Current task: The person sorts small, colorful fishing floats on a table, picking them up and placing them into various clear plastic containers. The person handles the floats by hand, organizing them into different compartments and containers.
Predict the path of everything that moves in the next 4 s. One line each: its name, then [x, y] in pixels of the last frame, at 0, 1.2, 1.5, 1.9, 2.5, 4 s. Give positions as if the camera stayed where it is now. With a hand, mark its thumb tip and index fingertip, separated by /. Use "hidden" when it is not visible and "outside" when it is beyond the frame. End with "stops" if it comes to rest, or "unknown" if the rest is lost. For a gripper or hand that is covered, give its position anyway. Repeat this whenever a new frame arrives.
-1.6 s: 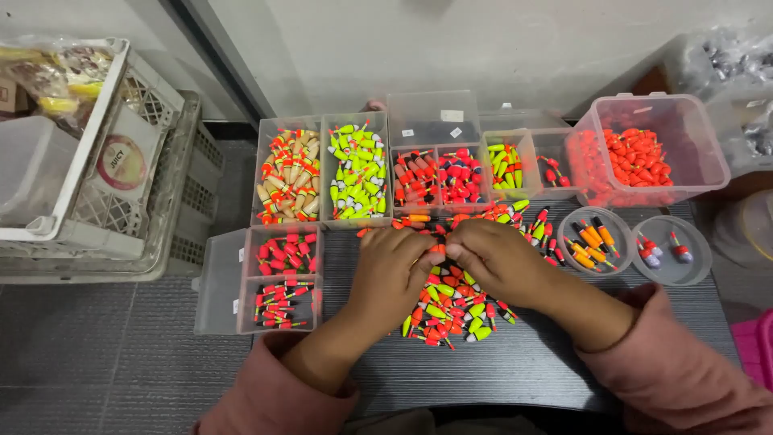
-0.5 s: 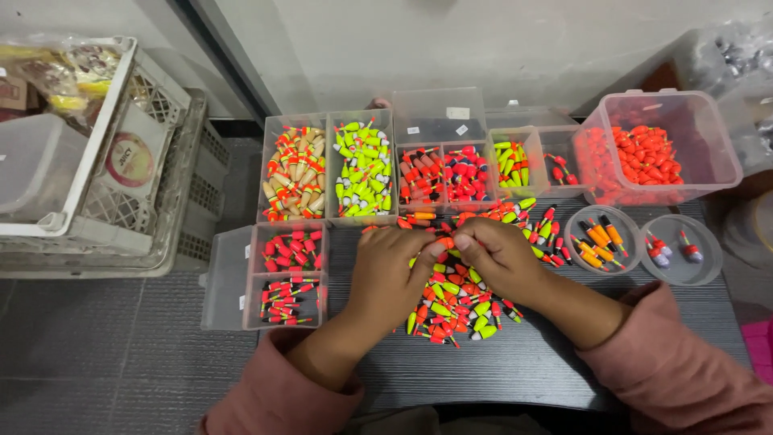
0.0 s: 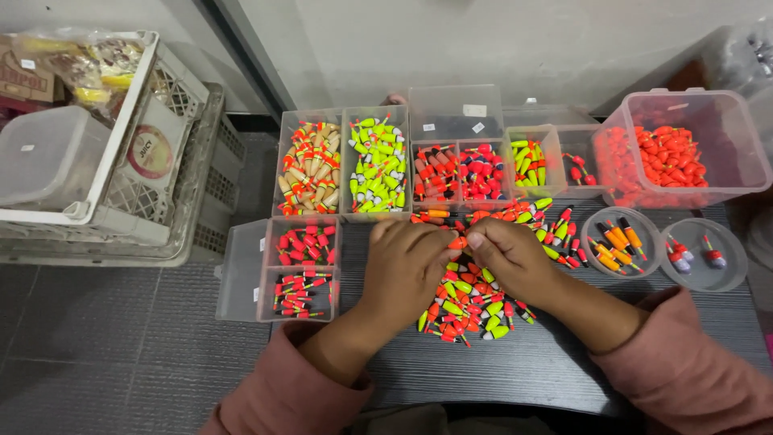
right hand: [473, 234]/[473, 261] [472, 241]/[467, 253] [470, 246]/[464, 254] [466, 246]/[461, 256] [467, 241]/[468, 255] [517, 231]/[518, 215]

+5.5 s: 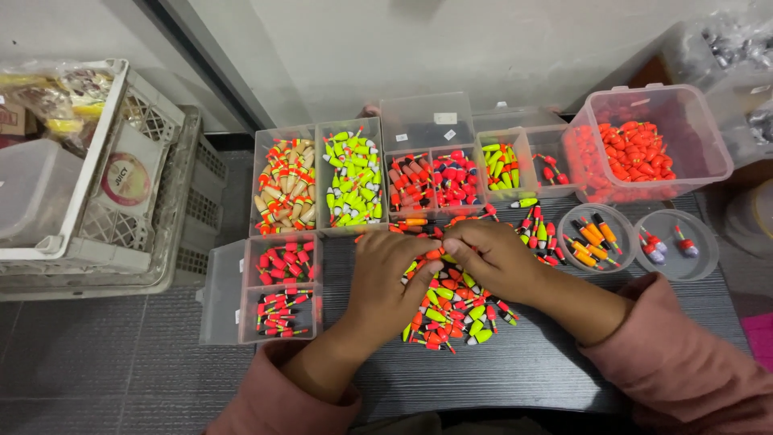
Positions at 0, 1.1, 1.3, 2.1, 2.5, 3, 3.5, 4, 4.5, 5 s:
orange fishing float: [432, 254] [434, 251] [434, 250] [435, 253] [427, 246] [425, 250] [475, 248] [545, 214] [616, 180] hidden
right hand: [447, 242]/[445, 256] [450, 243]/[448, 259] [451, 242]/[448, 260] [452, 238]/[458, 272] [449, 246]/[445, 237] [449, 241]/[442, 238] [444, 242]/[440, 240] [524, 179]/[517, 166] [596, 180]/[591, 175] [500, 240]/[502, 231]

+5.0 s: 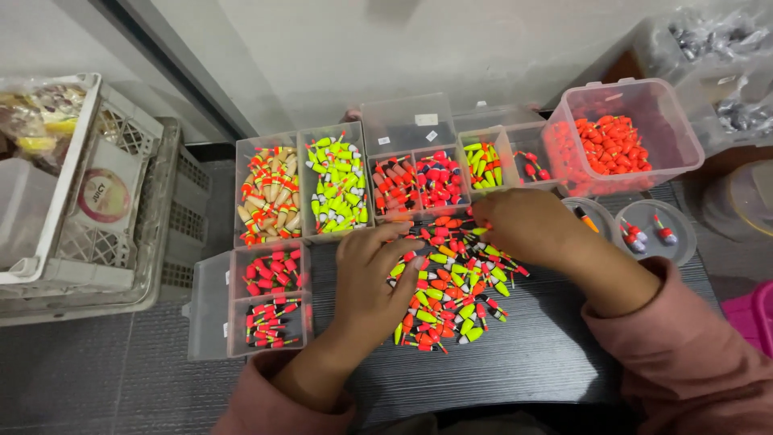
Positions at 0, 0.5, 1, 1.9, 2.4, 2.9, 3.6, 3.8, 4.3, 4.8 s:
orange fishing float: hidden hidden [420, 260] [426, 257] [417, 252] [418, 254] [418, 254] [421, 255] [424, 260] [656, 170]
left hand: [418, 260]/[422, 248] [435, 272]/[430, 248] [425, 263]/[423, 264] [430, 264]/[421, 255] [420, 258]/[415, 251] [426, 260]/[419, 247] [421, 258]/[418, 249] [424, 261]/[420, 251] [412, 259]/[419, 259] [417, 260]/[413, 239]
right hand: [487, 237]/[488, 228] [433, 262]/[436, 252] [430, 254]/[432, 266] [432, 240]/[439, 278] [433, 245]/[428, 247] [433, 245]/[430, 248] [433, 244]/[433, 254] [434, 245]/[436, 256] [435, 248]/[439, 271] [641, 136]/[646, 131]

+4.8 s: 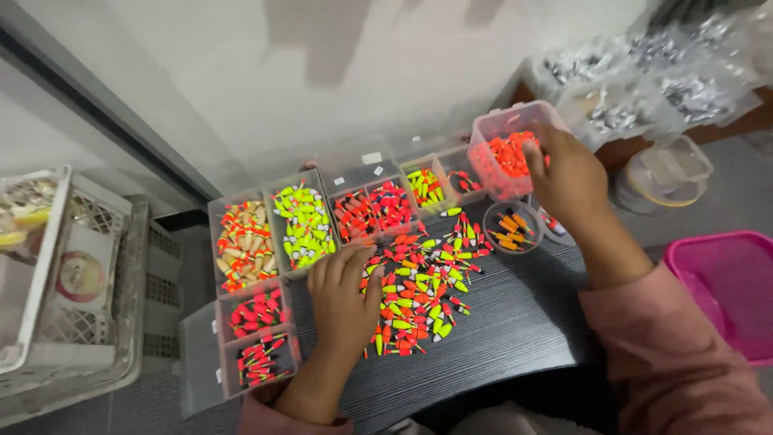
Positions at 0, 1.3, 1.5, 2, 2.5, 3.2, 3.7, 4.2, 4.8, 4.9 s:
pile of mixed colorful floats: [417, 278] [417, 278] [417, 278] [417, 278] [417, 278] [416, 255] [404, 249] [422, 274] stops
left hand: [381, 268]/[375, 251] [378, 318]/[371, 311] [382, 316]/[371, 309] [385, 323]/[372, 318] [382, 334]/[368, 317] [430, 324]/[396, 267] [430, 304]/[393, 248] [411, 295]/[407, 285] [411, 298]/[417, 289] [412, 295]/[410, 293]
right hand: [525, 138]/[531, 134] [555, 328]/[563, 306] [567, 347]/[569, 322] [563, 353]/[566, 326] [496, 325]/[512, 307] [423, 302]/[441, 246] [427, 260]/[424, 246] [421, 292]/[420, 281] [429, 294]/[430, 294] [430, 293]/[428, 292]

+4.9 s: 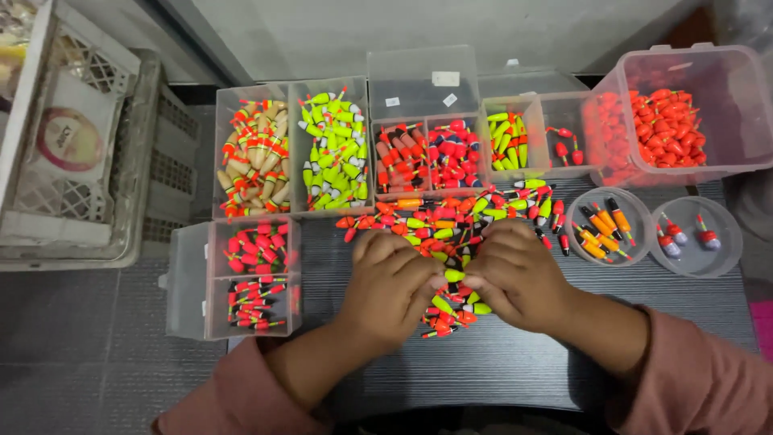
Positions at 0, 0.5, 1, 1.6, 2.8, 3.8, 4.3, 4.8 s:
yellow and white fishing float: [454, 275] [479, 256] [474, 269] [472, 270] [474, 273] hidden hidden hidden
left hand: [444, 280]/[442, 271] [476, 258]/[471, 248] [475, 278]/[468, 260] [476, 278]/[472, 261] [472, 279]/[468, 262] [479, 277]/[489, 272] [381, 220]/[392, 206] [430, 228]/[425, 206]
right hand: [467, 280]/[463, 274] [494, 258]/[489, 267] [488, 270]/[481, 276] [487, 273]/[473, 271] [490, 277]/[479, 281] [496, 248]/[482, 275] [466, 278]/[469, 245] [455, 282]/[460, 264]

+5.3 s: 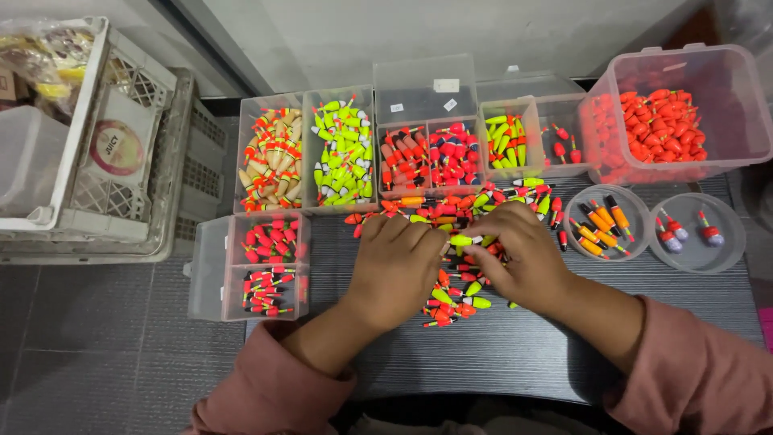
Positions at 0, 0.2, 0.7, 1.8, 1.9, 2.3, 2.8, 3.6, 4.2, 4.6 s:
left hand: [442, 246]/[439, 241] [445, 248]/[445, 243] [446, 246]/[444, 245] [445, 251]/[443, 248] [445, 246]/[441, 245] [447, 249]/[441, 248] [444, 250]/[441, 247] [442, 258]/[440, 255] [351, 209]/[321, 174] [419, 260]/[417, 244]
right hand: [469, 247]/[467, 231] [470, 246]/[470, 238] [468, 252]/[473, 251] [472, 250]/[470, 246] [466, 257]/[465, 230] [469, 252]/[467, 246] [471, 247]/[469, 245] [473, 244]/[469, 248] [434, 281]/[439, 264] [442, 262]/[446, 241]

